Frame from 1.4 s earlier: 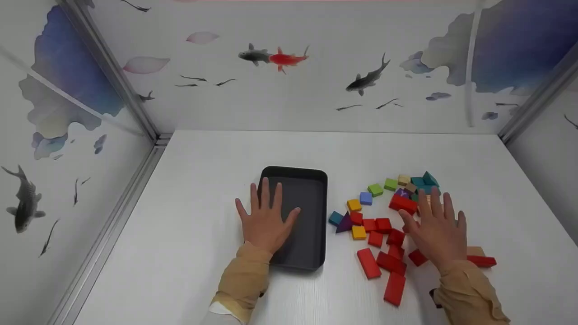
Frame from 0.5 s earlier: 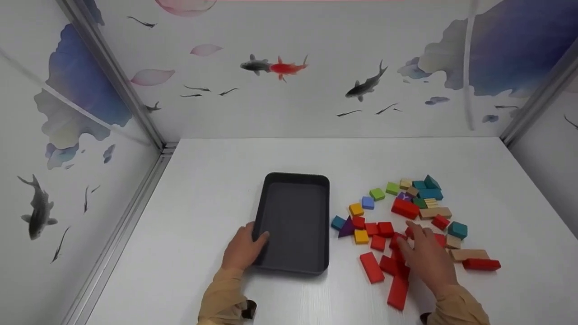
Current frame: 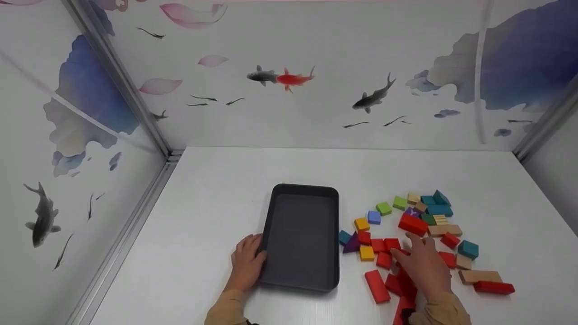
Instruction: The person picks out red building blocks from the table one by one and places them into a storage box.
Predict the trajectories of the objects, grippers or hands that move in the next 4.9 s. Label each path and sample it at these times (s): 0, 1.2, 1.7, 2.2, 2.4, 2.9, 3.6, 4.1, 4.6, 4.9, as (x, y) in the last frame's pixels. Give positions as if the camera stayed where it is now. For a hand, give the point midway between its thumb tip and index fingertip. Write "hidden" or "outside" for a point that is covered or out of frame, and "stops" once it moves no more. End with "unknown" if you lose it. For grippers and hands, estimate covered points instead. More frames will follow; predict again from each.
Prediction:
red cube block: (392, 245) (391, 239) (387, 232) (354, 230) (330, 236) (287, 271) stops
right hand: (401, 248) (389, 244) (385, 235) (354, 231) (330, 238) (290, 270) (292, 270) (301, 261) (370, 223) (376, 237)

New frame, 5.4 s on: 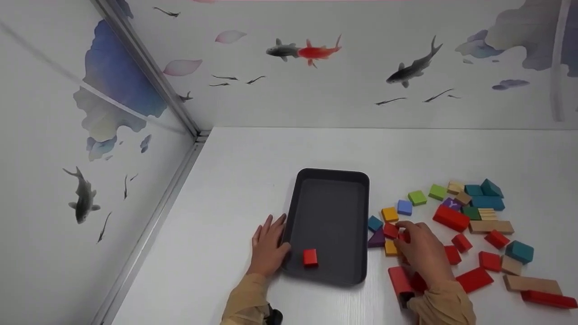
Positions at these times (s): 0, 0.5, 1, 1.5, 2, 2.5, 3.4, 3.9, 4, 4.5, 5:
flat red square block: (405, 237) (410, 241) (404, 239) (406, 240) (405, 232) (372, 227) (332, 257) stops
right hand: (398, 235) (409, 242) (404, 243) (404, 245) (402, 235) (371, 228) (332, 256) (334, 257) (335, 254) (407, 218) (411, 222)

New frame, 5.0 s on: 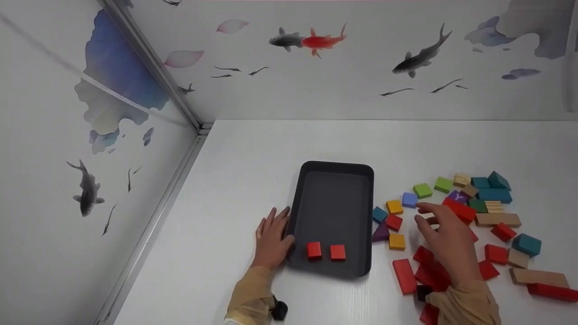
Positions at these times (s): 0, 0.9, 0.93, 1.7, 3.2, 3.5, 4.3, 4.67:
flat red square block: (394, 222) (393, 223) (393, 224) (400, 231) (404, 225) (397, 218) (357, 234) (355, 236)
right hand: (417, 215) (391, 229) (391, 230) (394, 234) (401, 223) (394, 218) (356, 234) (354, 236)

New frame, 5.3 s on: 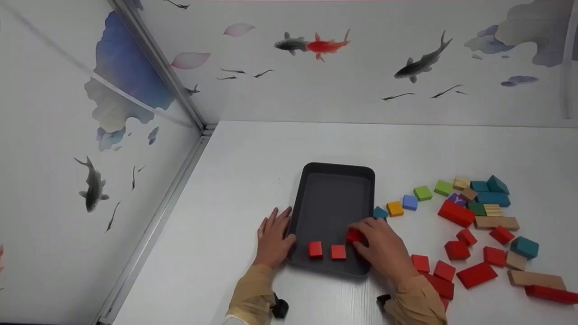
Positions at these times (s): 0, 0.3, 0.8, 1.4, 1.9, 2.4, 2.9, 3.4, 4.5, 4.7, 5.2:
large thick red block: (456, 214) (456, 214) (456, 214) (456, 214) (456, 214) (456, 214) (453, 212) (448, 217) (443, 221) (445, 221) (451, 220)
right hand: (355, 237) (355, 237) (357, 233) (362, 228) (399, 211) (441, 213) (443, 216) (437, 224) (432, 238) (434, 239) (440, 242)

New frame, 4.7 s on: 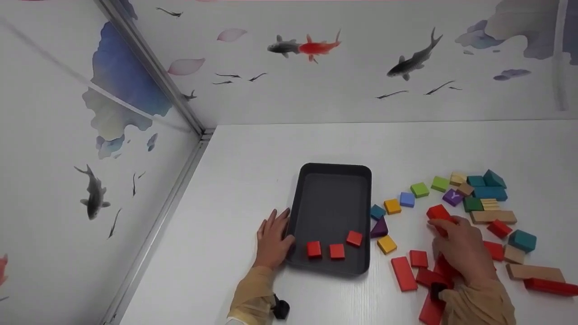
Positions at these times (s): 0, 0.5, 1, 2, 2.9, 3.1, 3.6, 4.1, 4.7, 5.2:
red cube block: hidden hidden (447, 248) (438, 226) (354, 235) (353, 235) (352, 236) (353, 236) (358, 235) (358, 235)
right hand: (432, 235) (438, 238) (445, 229) (436, 211) (349, 228) (347, 231) (347, 236) (346, 236) (391, 212) (436, 218)

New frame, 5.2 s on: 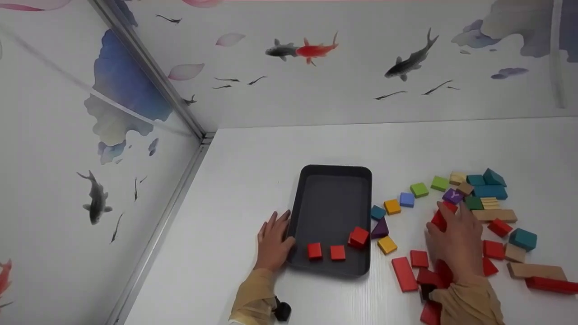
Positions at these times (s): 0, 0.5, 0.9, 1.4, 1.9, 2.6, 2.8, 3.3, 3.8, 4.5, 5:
small red rectangular block: (451, 236) (449, 236) (448, 236) (445, 238) (441, 231) (427, 225) (423, 226) (384, 214) (359, 219) (362, 223) (359, 226)
right hand: (436, 217) (443, 224) (445, 230) (441, 234) (436, 228) (421, 228) (417, 228) (384, 215) (363, 221) (361, 223) (361, 226)

